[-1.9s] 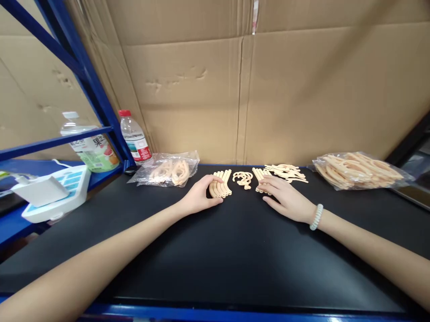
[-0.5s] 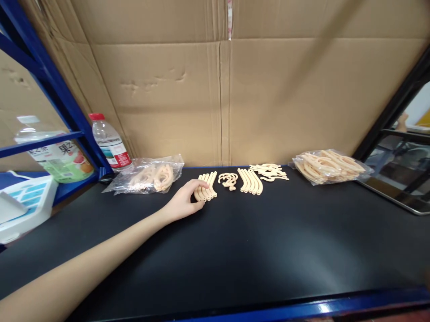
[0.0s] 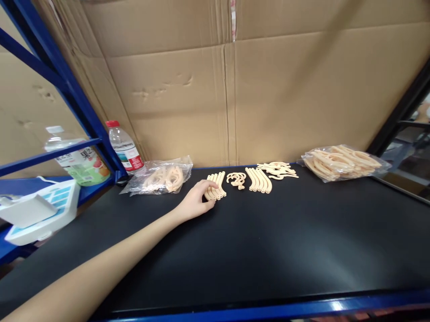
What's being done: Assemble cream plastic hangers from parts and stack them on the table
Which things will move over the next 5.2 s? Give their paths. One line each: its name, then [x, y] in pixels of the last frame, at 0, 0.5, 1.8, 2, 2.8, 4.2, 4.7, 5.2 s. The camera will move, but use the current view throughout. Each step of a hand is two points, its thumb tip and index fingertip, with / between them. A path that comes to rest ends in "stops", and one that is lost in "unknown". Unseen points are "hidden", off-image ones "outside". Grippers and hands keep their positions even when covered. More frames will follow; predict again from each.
cream plastic hanger arm: hidden hidden [209, 188] [212, 177] [226, 195] [221, 198] [223, 204] [226, 209]
cream plastic hanger hook: hidden hidden [243, 167] [249, 184] [250, 193] [256, 185] stops
left hand: [211, 201]/[219, 189] [210, 202]/[217, 185] [206, 192]/[214, 195] [205, 189]/[221, 189] [231, 200]/[227, 197] [233, 202]/[230, 202] [235, 208]/[233, 209] [237, 211]/[236, 214]

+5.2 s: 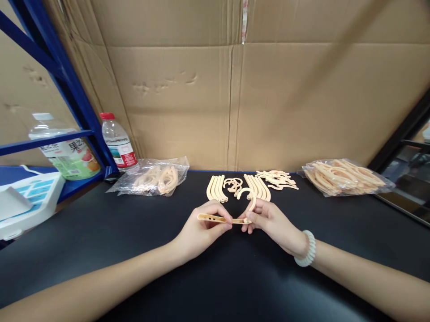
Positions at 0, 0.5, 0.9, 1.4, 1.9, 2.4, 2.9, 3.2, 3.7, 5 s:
cream plastic hanger arm: [220, 220] [217, 216] [217, 209] [221, 209] [212, 198] [212, 199] [211, 199] [211, 198] [211, 198] [201, 196]
cream plastic hanger hook: [252, 198] [252, 199] [252, 199] [241, 202] [240, 196] [241, 194] [242, 195] [242, 194] [242, 195] [229, 190]
cream plastic hanger arm: hidden hidden hidden hidden [251, 186] [255, 186] [252, 181] [259, 202] [240, 213] [241, 216]
left hand: [231, 223]/[230, 227] [234, 224]/[230, 224] [233, 219]/[226, 213] [241, 226]/[236, 222] [235, 217]/[230, 216] [234, 215]/[229, 213] [233, 214]/[227, 212] [234, 219]/[227, 213] [235, 220]/[227, 214] [226, 211]/[217, 208]
right hand: [241, 213]/[248, 217] [243, 215]/[248, 218] [240, 215]/[246, 219] [238, 220]/[241, 219] [252, 199]/[243, 197] [258, 187]/[252, 187] [273, 187]/[264, 188] [258, 199]/[262, 198] [252, 222]/[253, 205] [248, 209]/[246, 215]

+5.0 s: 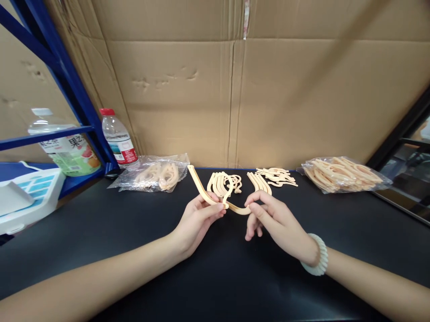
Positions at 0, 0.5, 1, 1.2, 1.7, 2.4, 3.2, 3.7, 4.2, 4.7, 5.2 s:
cream plastic hanger arm: [202, 191] [204, 191] [206, 193] [208, 198] [209, 199] [210, 200] [213, 203] [213, 202] [216, 200] [211, 197] [212, 193]
cream plastic hanger hook: [230, 185] [233, 186] [238, 189] [233, 198] [228, 203] [228, 206] [228, 207] [228, 208] [233, 202] [237, 194] [247, 181]
cream plastic hanger arm: [242, 210] [246, 183] [262, 189] [258, 194] [258, 195] [255, 199] [257, 201] [255, 203] [253, 205] [262, 198] [266, 195]
left hand: [227, 206]/[218, 203] [230, 207]/[222, 204] [234, 212]/[226, 207] [236, 216]/[226, 210] [237, 219]/[231, 216] [239, 223]/[233, 220] [240, 226]/[233, 223] [242, 227]/[234, 223] [241, 223]/[231, 218] [238, 213]/[230, 211] [209, 189]/[206, 185]
right hand: [249, 203]/[247, 210] [260, 188]/[256, 193] [249, 201]/[247, 200] [244, 209]/[243, 207] [242, 213]/[241, 213] [242, 214]/[241, 215] [241, 217]/[240, 218] [241, 220]/[240, 221] [237, 226]/[238, 223] [242, 214]/[245, 209] [268, 199]/[267, 195]

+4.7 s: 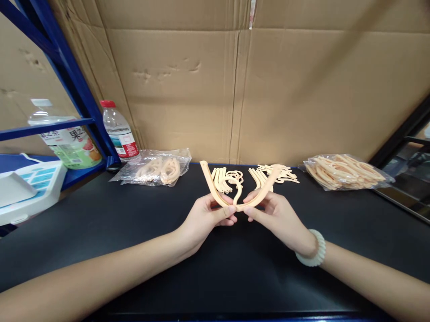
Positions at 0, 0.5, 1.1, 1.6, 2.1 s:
cream plastic hanger arm: [213, 191] [214, 187] [220, 212] [223, 213] [220, 201]
cream plastic hanger hook: [239, 188] [249, 176] [249, 191] [246, 195] [242, 185]
cream plastic hanger arm: [264, 192] [268, 190] [268, 208] [265, 211] [260, 201]
left hand: [240, 207]/[232, 205] [211, 183]/[208, 179] [212, 207]/[207, 210] [212, 210]/[205, 214] [212, 199]/[207, 202]
right hand: [244, 208]/[247, 204] [270, 194]/[268, 190] [272, 211]/[273, 207] [269, 212]/[273, 213] [267, 201]/[269, 205]

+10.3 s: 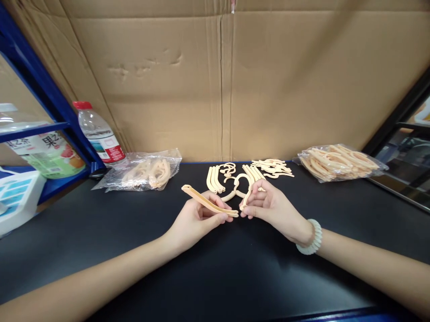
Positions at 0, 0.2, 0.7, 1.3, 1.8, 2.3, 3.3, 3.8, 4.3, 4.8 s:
cream plastic hanger arm: [208, 204] [207, 204] [208, 207] [210, 212] [211, 213] [211, 203] [209, 198] [209, 198] [208, 197] [206, 196]
cream plastic hanger hook: [249, 186] [253, 188] [251, 191] [246, 193] [248, 193] [252, 194] [239, 191] [239, 190] [233, 190] [230, 191]
cream plastic hanger arm: hidden hidden hidden hidden hidden hidden [250, 178] [253, 174] [240, 189] [235, 182]
left hand: [231, 215]/[223, 210] [231, 216]/[222, 211] [231, 216]/[223, 213] [232, 219]/[227, 221] [237, 221]/[229, 223] [236, 217]/[223, 208] [235, 212]/[222, 203] [234, 213]/[222, 203] [233, 213]/[222, 202] [234, 217]/[227, 211]
right hand: [242, 210]/[255, 196] [242, 212]/[248, 194] [239, 210]/[238, 213] [237, 214]/[240, 216] [235, 213]/[242, 217] [235, 215]/[242, 215] [251, 187]/[247, 189] [255, 173]/[249, 176] [257, 181]/[252, 184] [250, 199]/[245, 184]

